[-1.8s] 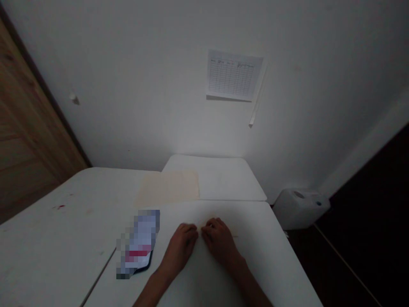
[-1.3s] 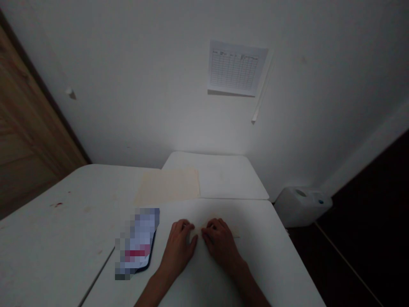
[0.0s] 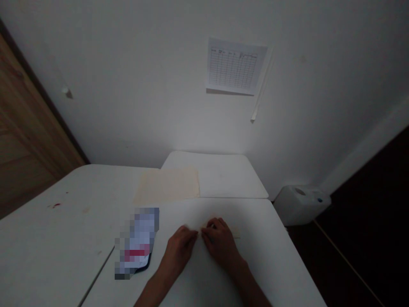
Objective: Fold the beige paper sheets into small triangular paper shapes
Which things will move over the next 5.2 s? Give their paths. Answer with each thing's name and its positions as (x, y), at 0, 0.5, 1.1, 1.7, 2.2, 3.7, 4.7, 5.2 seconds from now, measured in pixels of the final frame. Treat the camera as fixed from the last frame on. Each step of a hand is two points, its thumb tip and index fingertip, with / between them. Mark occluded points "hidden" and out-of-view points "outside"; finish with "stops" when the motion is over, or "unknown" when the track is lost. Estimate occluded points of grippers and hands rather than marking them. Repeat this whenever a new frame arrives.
small folded beige paper: (208, 228) (210, 228) (209, 228) (208, 230) (209, 231) (218, 230) stops
left hand: (194, 236)/(200, 238) (185, 252)/(201, 242) (180, 258)/(201, 244) (182, 258)/(200, 245) (180, 259)/(196, 245) (213, 234)/(215, 234) (213, 234)/(218, 232) (211, 237)/(220, 234)
right hand: (204, 233)/(201, 234) (205, 234)/(201, 234) (205, 237)/(195, 233) (206, 234)/(200, 230) (217, 229)/(212, 226) (225, 227)/(223, 223) (229, 234)/(222, 233) (226, 229)/(221, 226)

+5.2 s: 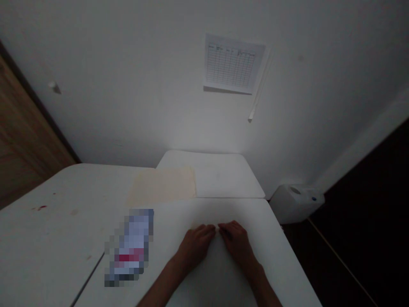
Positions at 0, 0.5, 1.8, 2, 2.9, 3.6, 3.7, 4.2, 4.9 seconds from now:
small folded beige paper: (216, 231) (217, 234) (206, 233) (206, 233) (205, 228) (207, 224) (206, 224) (204, 226) (201, 239)
left hand: (207, 238)/(217, 234) (207, 240)/(216, 235) (201, 247)/(200, 241) (201, 247)/(200, 241) (192, 242)/(200, 239) (196, 238)/(200, 230) (196, 236)/(199, 230) (195, 235)/(196, 235) (195, 231)/(197, 222)
right hand: (222, 230)/(217, 227) (224, 233)/(219, 231) (224, 237)/(218, 231) (224, 237)/(216, 229) (225, 232)/(224, 219) (209, 230)/(213, 216) (209, 231)/(213, 217) (205, 236)/(210, 217) (216, 229)/(213, 224)

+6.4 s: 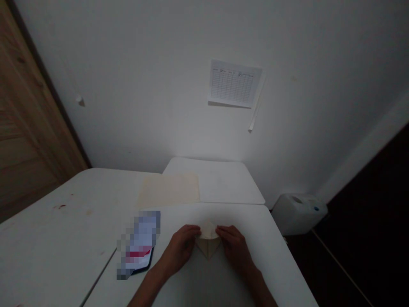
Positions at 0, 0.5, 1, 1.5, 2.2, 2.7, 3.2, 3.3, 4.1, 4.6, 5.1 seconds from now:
small folded beige paper: (208, 240) (208, 240) (211, 242) (211, 241) (202, 255) (202, 260) (201, 261) (201, 261) (202, 257) (209, 248) (210, 248)
left hand: (193, 238)/(202, 234) (197, 245)/(204, 240) (202, 258)/(212, 250) (204, 255)/(212, 253) (200, 234)/(199, 227) (203, 235)/(203, 234) (202, 233)/(201, 237) (199, 230)/(199, 236) (198, 231)/(198, 231) (204, 251)/(209, 245) (205, 253)/(209, 245)
right hand: (222, 236)/(214, 230) (223, 243)/(213, 239) (225, 245)/(213, 239) (221, 240)/(214, 236) (210, 240)/(210, 233) (207, 241)/(206, 242) (207, 241)/(207, 244) (207, 241)/(207, 244) (210, 238)/(209, 243) (216, 233)/(215, 237) (216, 235)/(213, 237)

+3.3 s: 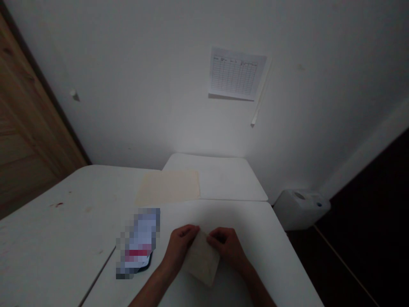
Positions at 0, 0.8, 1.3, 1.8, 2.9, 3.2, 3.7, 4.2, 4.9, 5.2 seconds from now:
small folded beige paper: (202, 259) (203, 255) (211, 245) (212, 246) (213, 243) (213, 244) (212, 245) (214, 243) stops
left hand: (200, 228)/(200, 234) (199, 229)/(199, 229) (205, 248)/(210, 243) (206, 251)/(211, 243) (208, 251)/(212, 252) (208, 247)/(212, 234) (204, 243)/(214, 229) (207, 243)/(212, 237) (208, 244)/(219, 235) (209, 245)/(219, 232)
right hand: (208, 239)/(209, 242) (211, 236)/(210, 241) (218, 230)/(216, 234) (217, 233)/(214, 234) (222, 233)/(214, 232) (222, 234)/(213, 231) (219, 235)/(210, 227) (226, 237)/(221, 236) stops

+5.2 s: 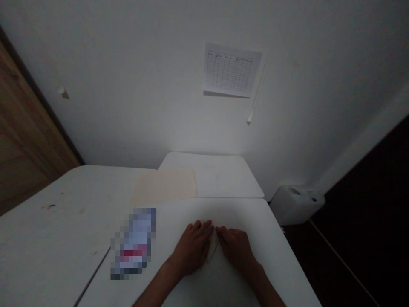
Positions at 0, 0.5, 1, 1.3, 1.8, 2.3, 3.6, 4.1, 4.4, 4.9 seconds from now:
small folded beige paper: (212, 241) (213, 241) (208, 244) (207, 244) (206, 244) (202, 245) (206, 245) stops
left hand: (205, 243)/(216, 229) (205, 242)/(214, 230) (199, 247)/(209, 243) (198, 247)/(210, 233) (196, 250)/(202, 237) (184, 261)/(192, 242) (203, 259)/(206, 253) (191, 261)/(198, 247) (188, 262)/(199, 246) (190, 264)/(207, 235)
right hand: (220, 234)/(217, 233) (227, 240)/(224, 238) (213, 227)/(210, 226) (212, 228)/(205, 222) (212, 229)/(205, 222) (211, 229)/(205, 222) (218, 258)/(210, 247) (218, 255)/(214, 255) stops

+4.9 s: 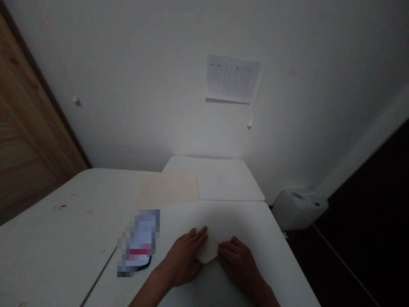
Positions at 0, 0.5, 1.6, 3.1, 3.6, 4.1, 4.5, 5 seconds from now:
small folded beige paper: (208, 249) (205, 251) (203, 255) (204, 253) (201, 253) (199, 254) (202, 255) (203, 255)
left hand: (192, 265)/(209, 236) (191, 262)/(199, 250) (189, 250)/(192, 253) (191, 242)/(192, 245) (192, 242)/(193, 243) (183, 244)/(186, 245) (189, 263)/(203, 252) (195, 251)/(205, 245)
right hand: (220, 256)/(217, 257) (221, 256)/(217, 256) (222, 253)/(218, 252) (220, 241)/(217, 238) (210, 253)/(203, 249) (208, 256)/(203, 251) stops

